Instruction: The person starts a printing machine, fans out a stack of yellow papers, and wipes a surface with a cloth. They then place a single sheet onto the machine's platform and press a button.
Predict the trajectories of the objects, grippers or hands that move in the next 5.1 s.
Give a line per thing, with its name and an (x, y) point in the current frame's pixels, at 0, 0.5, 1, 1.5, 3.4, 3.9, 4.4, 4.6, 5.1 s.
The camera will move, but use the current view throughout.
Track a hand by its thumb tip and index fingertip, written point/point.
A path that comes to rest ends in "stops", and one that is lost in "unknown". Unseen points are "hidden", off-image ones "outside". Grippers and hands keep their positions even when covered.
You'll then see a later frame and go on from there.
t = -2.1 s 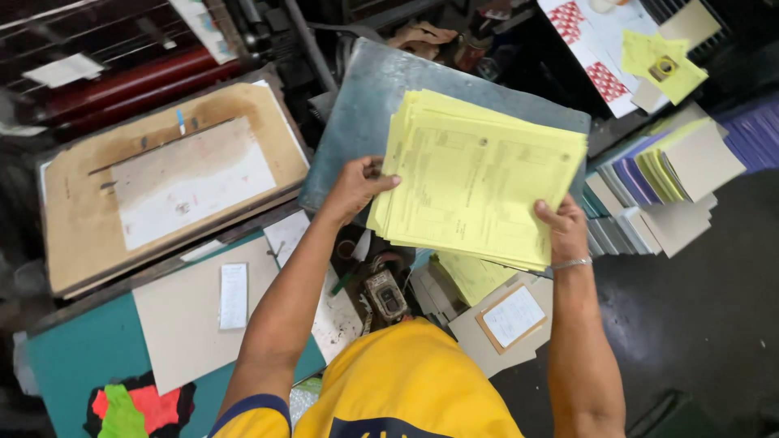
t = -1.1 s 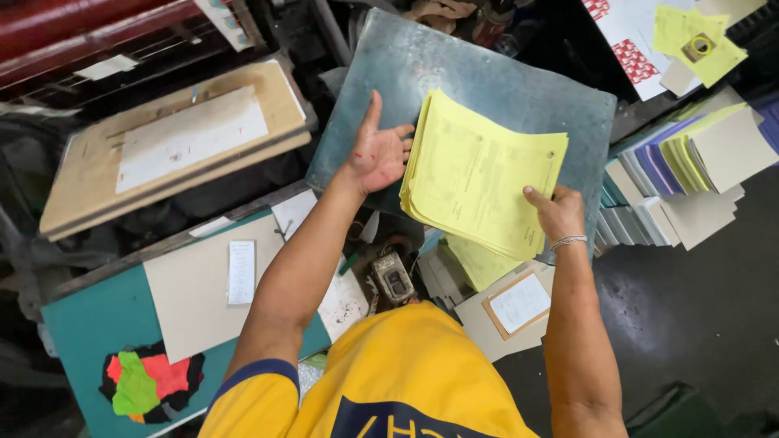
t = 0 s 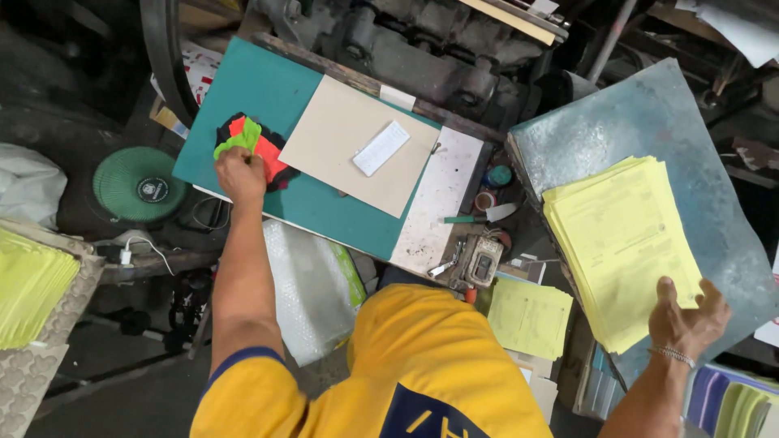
stack of yellow printed papers: (623, 249) (623, 249) (623, 249) (623, 249) (623, 249) (687, 323) (669, 307) (644, 308) (653, 314)
green, red and black cloth: (253, 148) (393, 151) outside (697, 220) (237, 154) hidden hidden hidden hidden
left hand: (254, 154)/(248, 153) (361, 143)/(360, 145) (617, 157)/(654, 191) (606, 155)/(628, 181) (238, 169)/(226, 149) (402, 173)/(405, 149) (574, 261)/(590, 217) (575, 245)/(579, 202) (560, 231)/(576, 215)
right hand: (666, 289)/(680, 280) (644, 284)/(654, 273) (769, 277)/outside (658, 187)/(662, 178) (652, 356)/(674, 361) (630, 357)/(656, 366) (607, 340)/(649, 358) (634, 344)/(625, 352) (648, 341)/(643, 334)

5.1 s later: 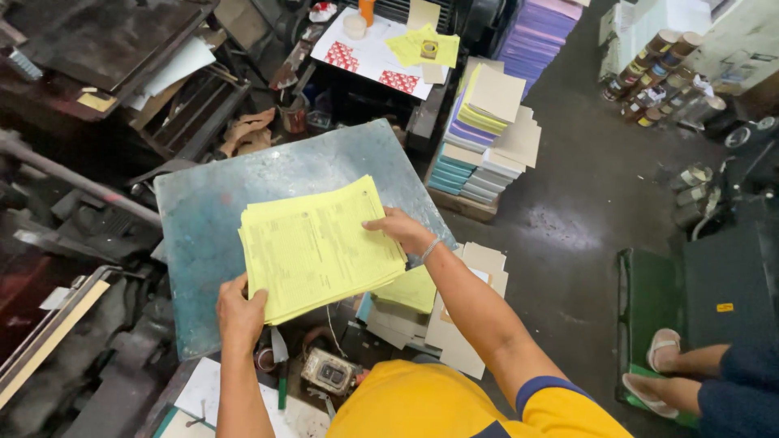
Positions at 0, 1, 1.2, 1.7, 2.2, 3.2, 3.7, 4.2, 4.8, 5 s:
stack of yellow printed papers: (321, 248) (318, 260) (304, 239) (283, 249) (277, 251) (268, 281) (264, 283) (257, 286) (269, 276) (256, 265)
left hand: (262, 292)/(249, 273) (284, 267)/(273, 267) (261, 266)/(263, 258) (264, 273)/(255, 255) (262, 266)/(244, 246) (230, 292)/(221, 286) (237, 295)/(238, 281) (290, 302)/(243, 269) (242, 304)/(240, 288) (242, 306)/(242, 290)
right hand: (363, 227)/(363, 222) (346, 238)/(365, 239) (377, 218)/(373, 216) (380, 217)/(376, 207) (372, 222)/(371, 199) (382, 227)/(377, 214) (385, 229)/(378, 213) (385, 225)/(379, 209) (383, 231)/(378, 215) (382, 233)/(376, 216)

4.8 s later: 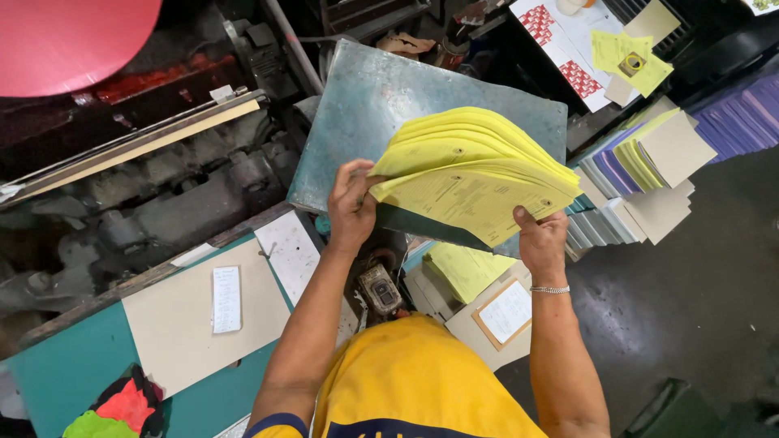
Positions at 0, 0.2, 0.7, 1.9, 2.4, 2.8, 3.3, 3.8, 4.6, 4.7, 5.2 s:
stack of yellow printed papers: (475, 174) (471, 163) (475, 147) (617, 155) (509, 194) (506, 192) (472, 197) (506, 141) (490, 148) (491, 146) (479, 149)
left hand: (371, 189)/(382, 175) (369, 191)/(380, 178) (392, 169)/(392, 155) (555, 92)/(580, 61) (468, 162)/(474, 146) (452, 161)/(450, 137) (448, 186)/(432, 169) (417, 153)/(422, 141) (435, 153)/(451, 98) (435, 151)/(454, 103) (421, 156)/(419, 130)
right hand: (518, 210)/(524, 192) (518, 210)/(523, 192) (518, 189)/(522, 176) (586, 227)/(572, 208) (591, 224)/(558, 209) (549, 226)/(554, 214) (508, 204)/(517, 225) (541, 205)/(537, 197) (535, 179)/(562, 130) (537, 180)/(563, 132) (521, 181)/(542, 159)

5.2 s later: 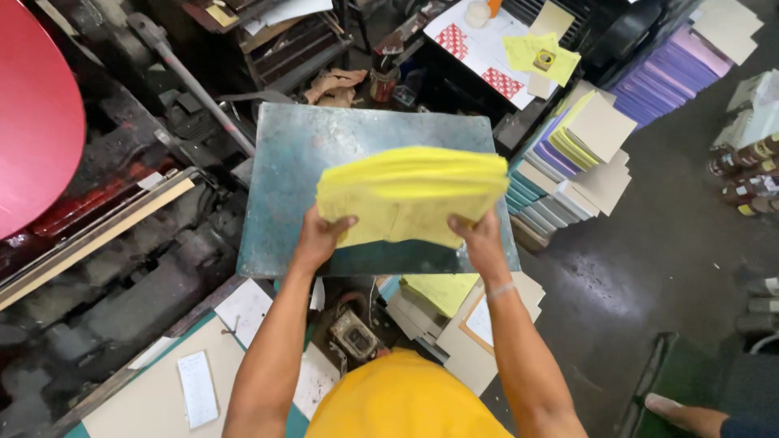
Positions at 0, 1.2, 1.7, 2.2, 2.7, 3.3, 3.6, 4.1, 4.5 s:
stack of yellow printed papers: (409, 197) (374, 225) (374, 263) (378, 249) (383, 251) (410, 169) (393, 208) (380, 224) (385, 228)
left hand: (354, 217)/(346, 193) (332, 258)/(321, 237) (323, 270)/(329, 247) (329, 246)/(323, 239) (342, 240)/(331, 238) (325, 239)/(304, 197) (324, 229)/(314, 188) (336, 244)/(323, 193) (315, 237)/(291, 197)
right hand: (456, 216)/(471, 191) (441, 239)/(441, 225) (417, 249)/(418, 217) (425, 238)/(433, 229) (424, 233)/(432, 239) (458, 229)/(452, 213) (448, 217)/(449, 202) (425, 244)/(429, 181) (448, 234)/(457, 189)

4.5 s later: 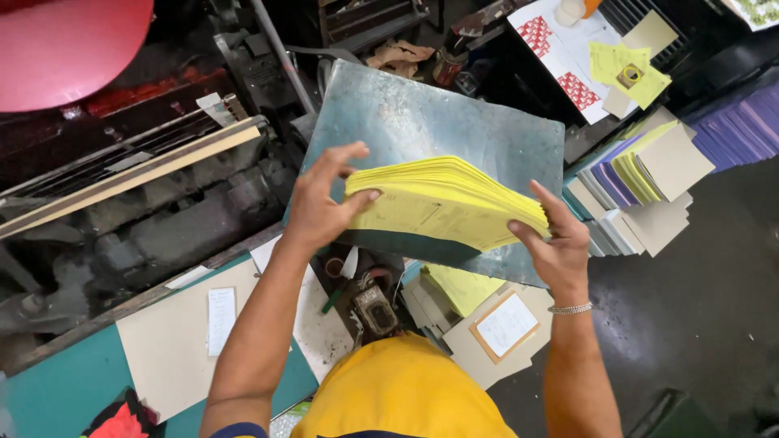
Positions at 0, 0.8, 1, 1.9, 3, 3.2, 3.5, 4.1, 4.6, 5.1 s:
stack of yellow printed papers: (447, 202) (447, 182) (450, 162) (444, 203) (447, 172) (446, 149) (452, 144) (445, 208) (431, 225) (434, 223)
left hand: (376, 194)/(364, 148) (395, 153)/(385, 122) (367, 72)/(354, 63) (377, 189)/(385, 184) (370, 206)/(375, 171) (374, 202)/(374, 165) (396, 215)/(386, 183) (399, 247)/(404, 209) (394, 228)/(402, 207) (406, 208)/(406, 202)
right hand: (507, 224)/(530, 180) (489, 220)/(499, 199) (483, 217)/(489, 198) (489, 232)/(485, 220) (572, 166)/(523, 165) (603, 208)/(522, 175) (489, 199)/(492, 180) (493, 195)/(482, 186) (466, 193)/(476, 169) (458, 210)/(476, 222)

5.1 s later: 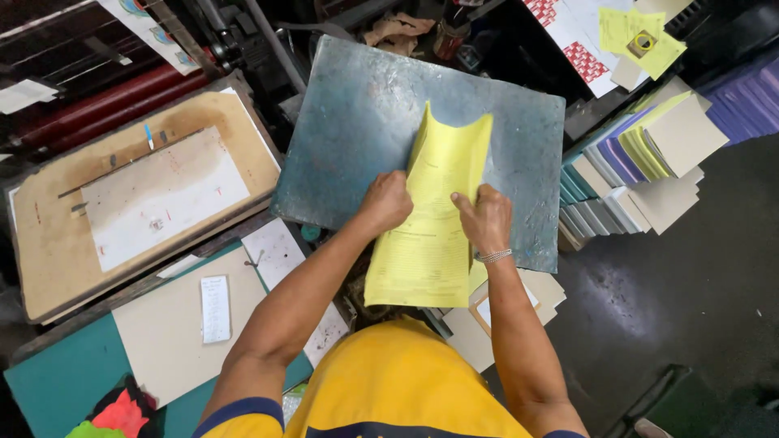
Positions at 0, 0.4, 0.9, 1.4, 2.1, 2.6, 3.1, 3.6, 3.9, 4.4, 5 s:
stack of yellow printed papers: (430, 209) (427, 214) (478, 125) (443, 166) (444, 179) (451, 154) (419, 187) (416, 205) (405, 204) (420, 200) (435, 171)
left hand: (401, 194)/(401, 188) (406, 186)/(395, 186) (396, 190)/(396, 151) (391, 194)/(371, 127) (386, 167)/(374, 137) (314, 137)/(330, 137) (363, 194)/(370, 175) (361, 188)/(366, 174) (357, 186)/(356, 175) (376, 178)/(367, 179) (370, 194)/(355, 140)
right hand: (454, 195)/(474, 207) (456, 196)/(471, 209) (504, 188)/(500, 170) (501, 185)/(517, 146) (485, 197)/(491, 169) (508, 184)/(510, 164) (499, 204)/(471, 205) (472, 190)/(478, 171) (465, 200)/(468, 203) (469, 198)/(473, 202) (495, 190)/(500, 168)

